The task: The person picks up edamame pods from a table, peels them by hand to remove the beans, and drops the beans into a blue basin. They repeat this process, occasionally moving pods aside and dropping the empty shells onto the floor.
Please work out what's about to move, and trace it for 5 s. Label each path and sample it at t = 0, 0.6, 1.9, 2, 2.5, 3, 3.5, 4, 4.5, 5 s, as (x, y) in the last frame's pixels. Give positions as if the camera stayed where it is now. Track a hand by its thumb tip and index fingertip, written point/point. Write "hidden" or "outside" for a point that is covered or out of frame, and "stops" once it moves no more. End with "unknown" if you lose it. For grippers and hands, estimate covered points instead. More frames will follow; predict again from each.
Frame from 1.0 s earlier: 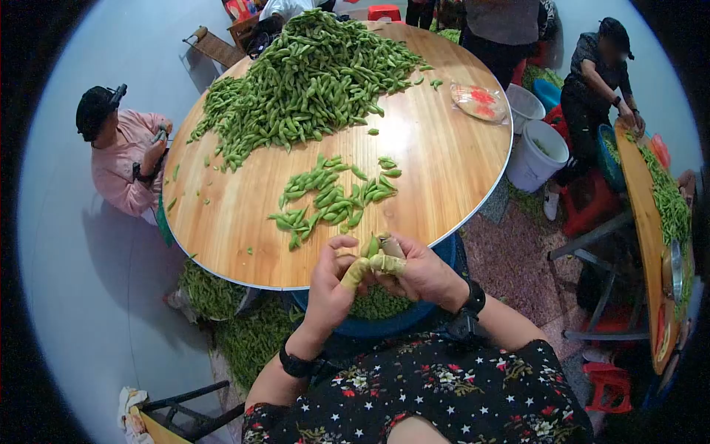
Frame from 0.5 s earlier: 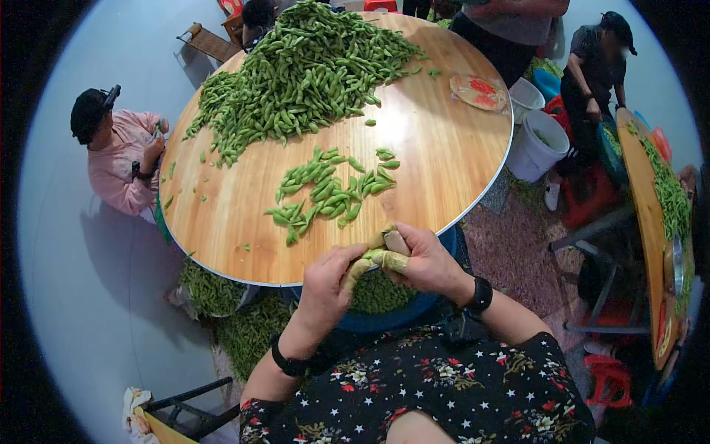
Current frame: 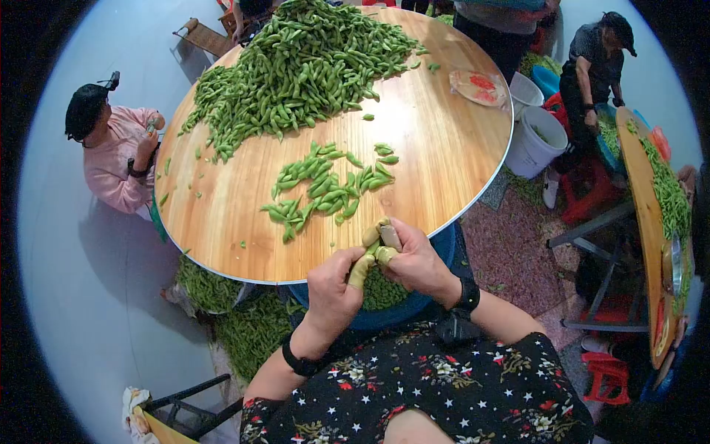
green edamame pod: (373, 250) (366, 248) (352, 244) (350, 247) (344, 246) (342, 248) (304, 303) hidden hidden hidden
green edamame pod: hidden hidden hidden hidden hidden hidden hidden hidden (285, 179) (356, 248)
left hand: (366, 261)/(363, 251) (364, 256)/(369, 248) (346, 253)/(347, 245) (344, 254)/(347, 247) (333, 255)/(337, 248) (335, 253)/(335, 245) (294, 305)/(291, 299) (251, 300)/(249, 294) (283, 185)/(287, 181) (340, 254)/(348, 236)
right hand: (372, 252)/(366, 240) (376, 246)/(384, 240) (359, 248)/(363, 240) (353, 248)/(356, 240) (349, 241)/(346, 237) (356, 237)/(354, 223) (333, 236)/(331, 226) (336, 260)/(338, 257) (360, 264)/(359, 254) (377, 254)/(359, 241)

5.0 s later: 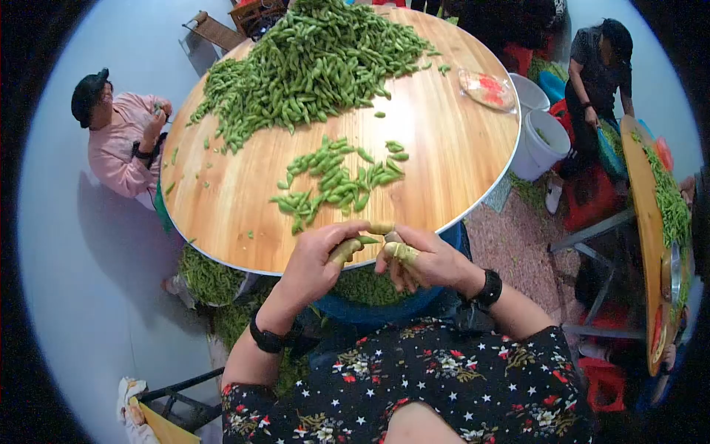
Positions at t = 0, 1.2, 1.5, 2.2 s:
green edamame pod: (367, 240) (374, 253) (376, 243) (371, 239)
left hand: (352, 245)/(360, 228) (361, 256)/(360, 254) (360, 247)/(367, 243) (368, 248)/(368, 243)
right hand: (388, 246)/(370, 234) (398, 264)/(397, 256) (386, 252)/(383, 259) (377, 242)/(373, 235)

